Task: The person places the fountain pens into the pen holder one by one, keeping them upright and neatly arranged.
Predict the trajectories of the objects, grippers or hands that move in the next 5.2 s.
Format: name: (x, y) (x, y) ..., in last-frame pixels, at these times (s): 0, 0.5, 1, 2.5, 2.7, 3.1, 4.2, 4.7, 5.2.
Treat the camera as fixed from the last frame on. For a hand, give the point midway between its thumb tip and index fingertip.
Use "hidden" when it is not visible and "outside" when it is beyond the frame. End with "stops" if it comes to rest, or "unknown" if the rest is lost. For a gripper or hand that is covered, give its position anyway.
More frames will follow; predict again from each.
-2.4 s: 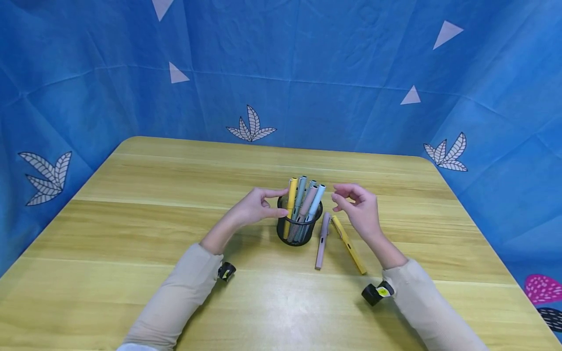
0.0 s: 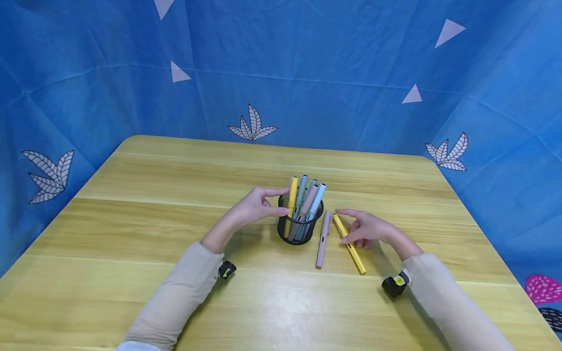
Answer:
yellow fountain pen: (350, 244) (349, 243) (350, 242) (344, 213) (344, 209) (340, 197) (329, 190) (321, 197) (310, 211)
right hand: (340, 225) (339, 226) (341, 224) (349, 195) (350, 190) (351, 177) (337, 174) (328, 183) (321, 193)

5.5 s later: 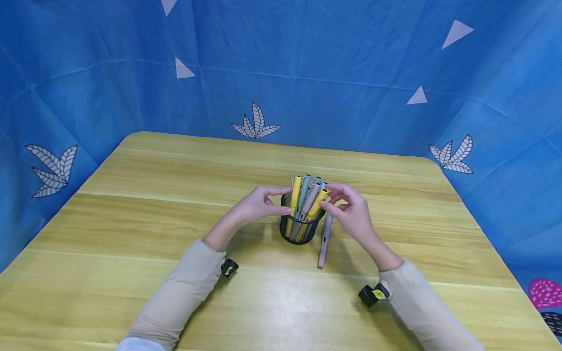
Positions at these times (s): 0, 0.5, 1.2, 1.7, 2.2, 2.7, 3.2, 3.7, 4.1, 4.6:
lilac fountain pen: (325, 240) (325, 240) (325, 240) (325, 240) (325, 240) (325, 240) (326, 239) (331, 242) (329, 236) (334, 225)
right hand: (324, 195) (331, 193) (338, 196) (334, 207) (332, 213) (329, 216) (329, 220) (329, 220) (329, 215) (336, 201)

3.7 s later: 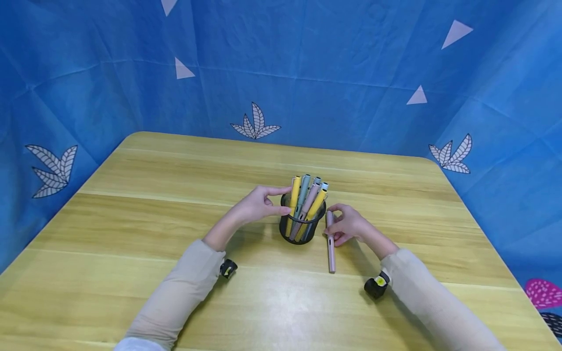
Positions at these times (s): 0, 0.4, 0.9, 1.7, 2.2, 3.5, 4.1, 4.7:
lilac fountain pen: (331, 242) (329, 236) (334, 225) (342, 207) (345, 190) (310, 199) (302, 210) (301, 214)
right hand: (328, 220) (329, 215) (336, 201) (350, 181) (362, 167) (327, 173) (315, 183) (314, 184)

